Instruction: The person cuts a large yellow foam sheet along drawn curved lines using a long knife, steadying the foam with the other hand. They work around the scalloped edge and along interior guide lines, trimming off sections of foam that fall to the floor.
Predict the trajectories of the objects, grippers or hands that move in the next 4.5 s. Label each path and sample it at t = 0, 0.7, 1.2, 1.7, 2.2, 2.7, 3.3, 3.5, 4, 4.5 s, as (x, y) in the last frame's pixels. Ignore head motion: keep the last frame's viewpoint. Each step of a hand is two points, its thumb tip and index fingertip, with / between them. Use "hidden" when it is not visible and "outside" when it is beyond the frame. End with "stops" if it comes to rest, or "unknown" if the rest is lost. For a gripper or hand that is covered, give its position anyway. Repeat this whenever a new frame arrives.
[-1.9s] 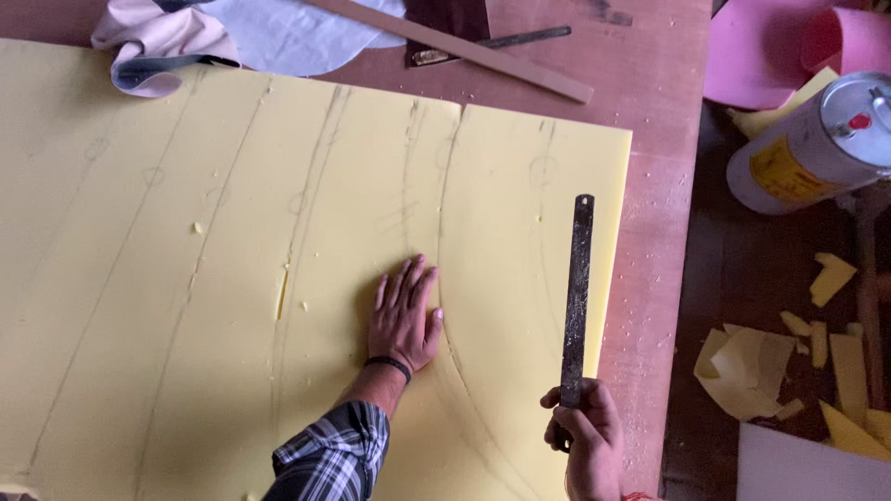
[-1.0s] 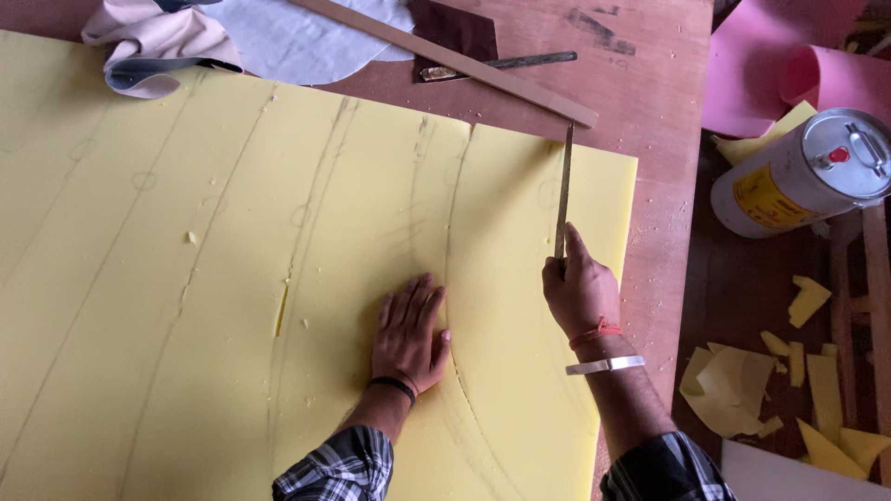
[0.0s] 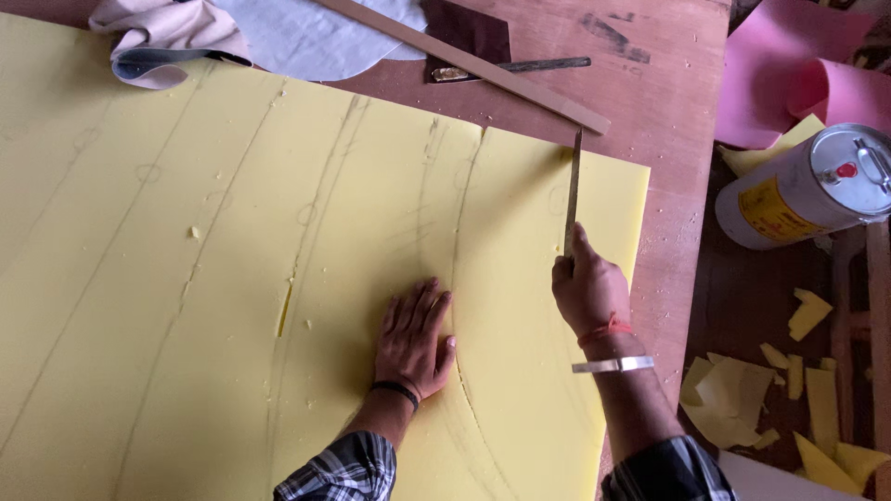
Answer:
long dark metal cutting blade: (572, 207) (572, 242) (575, 270) (575, 306) (589, 353) (599, 402) (619, 444) (616, 449) (624, 455) outside
left hand: (450, 340)/(443, 290) (453, 336)/(447, 286) (457, 328)/(451, 282) (455, 322)/(451, 277) (456, 319)/(452, 275) (501, 351)/(489, 290) (495, 349)/(485, 291) (492, 348)/(482, 290) (490, 350)/(480, 292) (483, 352)/(474, 296)
right hand: (565, 264)/(575, 230) (574, 309)/(581, 273) (579, 342)/(585, 305) (583, 381)/(589, 341) (607, 434)/(610, 392) (619, 483)/(620, 434) outside/(642, 480) outside/(644, 488) outside outside

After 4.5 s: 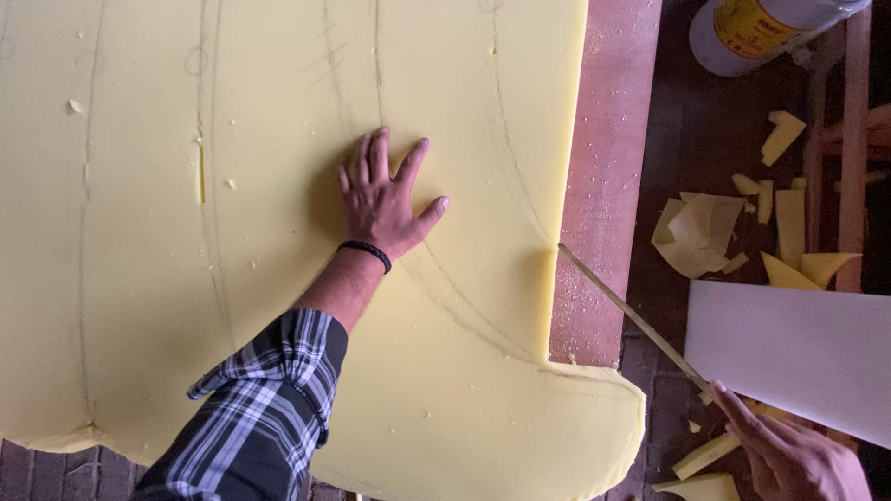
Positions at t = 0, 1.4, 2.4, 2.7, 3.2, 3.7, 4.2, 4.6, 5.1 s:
long dark metal cutting blade: (647, 331) outside outside outside (397, 75) (454, 151) (575, 243) (609, 269) (645, 304)
left hand: (440, 201)/(419, 141) (455, 184)/(441, 117) (458, 175)/(443, 108) (457, 170)/(443, 103) (455, 165)/(443, 97) (449, 156)/(434, 88) (435, 152)/(420, 84) (423, 152)/(409, 86) (419, 157)/(404, 94)
right hand: (726, 431)/(705, 378) (509, 67)/(523, 22) (538, 175)/(544, 138) (545, 195)/(545, 157) (566, 244)/(562, 195) (583, 276)/(573, 231) (599, 314)/(587, 274) (606, 333)/(593, 291) (663, 400)/(672, 361)

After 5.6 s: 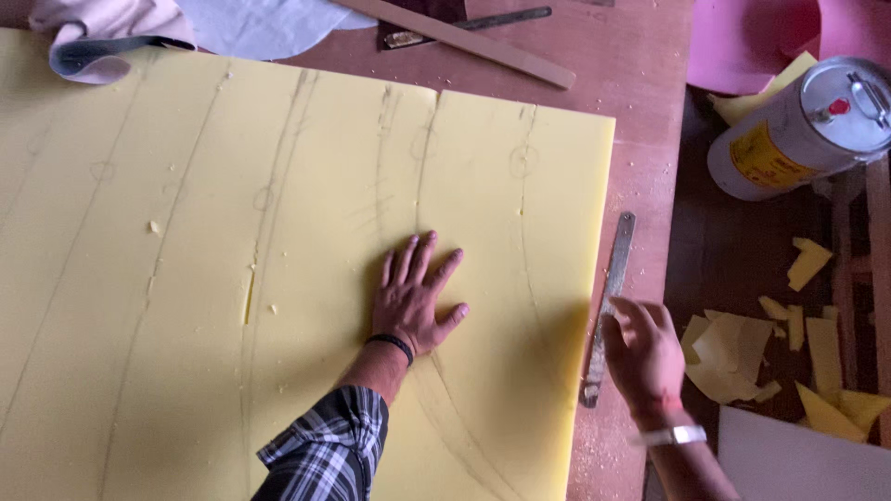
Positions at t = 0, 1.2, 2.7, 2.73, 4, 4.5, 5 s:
left hand: (464, 307)/(455, 247) (480, 309)/(473, 246) (469, 306)/(461, 245) (468, 306)/(460, 246) (474, 315)/(466, 254) (477, 303)/(471, 239) (474, 299)/(466, 238)
right hand: (606, 311)/(611, 295) (495, 193)/(509, 211) (673, 384)/(681, 393) (674, 387)/(681, 393) (475, 137)/(548, 83) (481, 250)/(539, 205) (530, 406)/(565, 348)

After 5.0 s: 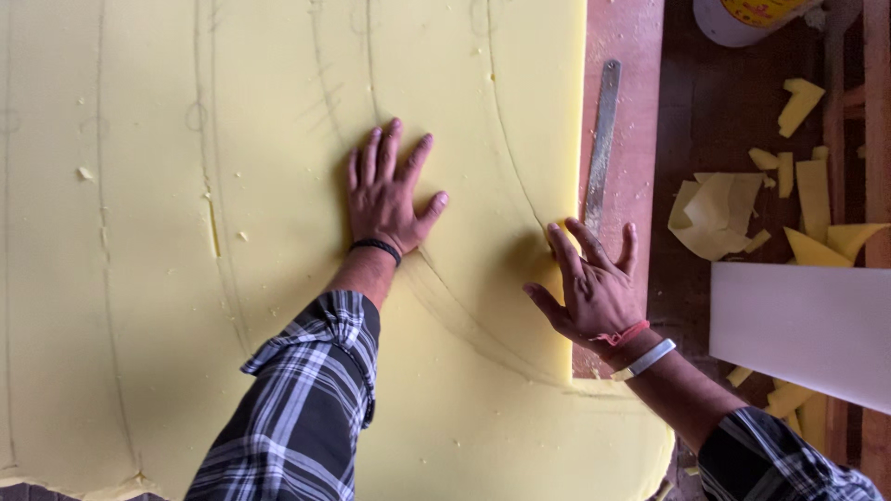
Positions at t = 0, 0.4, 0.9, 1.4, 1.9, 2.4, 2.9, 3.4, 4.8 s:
long dark metal cutting blade: (600, 156) (600, 156) (633, 186) (625, 327) (521, 322) (375, 325) (246, 346) (57, 374) (22, 201)
left hand: (455, 188)/(434, 119) (455, 186)/(433, 119) (456, 181)/(435, 108) (450, 271)/(424, 180) (314, 431)/(329, 378) (239, 497)/(254, 431) outside outside (3, 330)/(22, 321)
right hand: (530, 287)/(559, 223) (609, 284)/(647, 249) (654, 248)/(663, 240) (555, 408)/(553, 379) (442, 442)/(445, 406) (317, 464)/(319, 414) outside/(221, 458) outside/(51, 476) outside/(5, 301)

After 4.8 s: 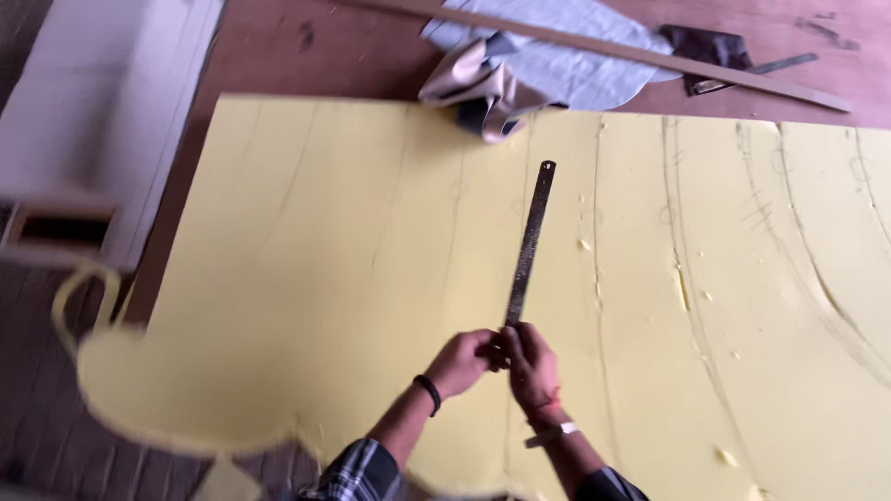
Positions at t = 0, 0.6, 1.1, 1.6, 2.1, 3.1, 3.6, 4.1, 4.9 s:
long dark metal cutting blade: (528, 257) (569, 202) (560, 213) (590, 185) (543, 135) (539, 142) (539, 167) (536, 215) (533, 278)
crumpled beige and dark grey cloth: (482, 89) (480, 84) (425, 66) (435, 74) stops
left hand: (499, 349)/(508, 344) (524, 182)/(539, 140) (390, 101)/(363, 99) (502, 207)/(488, 162) (503, 209)/(488, 163) (503, 214)/(490, 168) (503, 208)/(490, 162) (506, 202)/(492, 156) (489, 308)/(486, 267)
right hand: (505, 328)/(501, 327) (551, 242)/(549, 245) (551, 265)/(552, 269) (566, 240)/(572, 234) (533, 188)/(550, 161) (534, 192)/(540, 168) (536, 223)/(543, 197) (532, 285)/(538, 257) (527, 354)/(536, 326)

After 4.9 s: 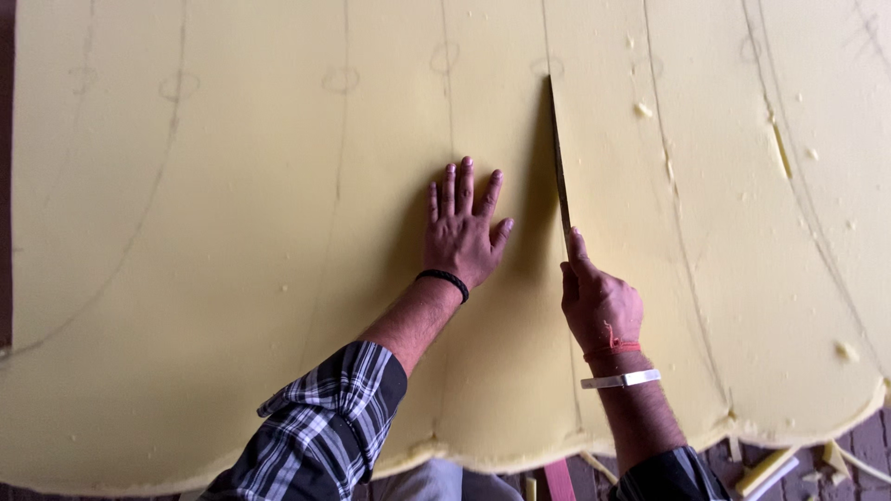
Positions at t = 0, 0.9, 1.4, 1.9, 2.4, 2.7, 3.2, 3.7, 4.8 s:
long dark metal cutting blade: (560, 170) (571, 331) (574, 404) outside (570, 208) (551, 34) outside outside (551, 189)
left hand: (509, 219)/(497, 165) (516, 287)/(507, 237) (512, 286)/(501, 237) (506, 295)/(497, 246) (491, 187)/(490, 147) (503, 168)/(498, 110) (504, 177)/(500, 119) (508, 180)/(503, 118) (505, 173)/(496, 117)
right hand: (565, 267)/(572, 231) (578, 425)/(584, 391) outside/(594, 475) outside (560, 315)/(590, 272) (547, 138)/(564, 89) (545, 64)/(550, 22) (545, 69)/(545, 28) (554, 257)/(556, 216)

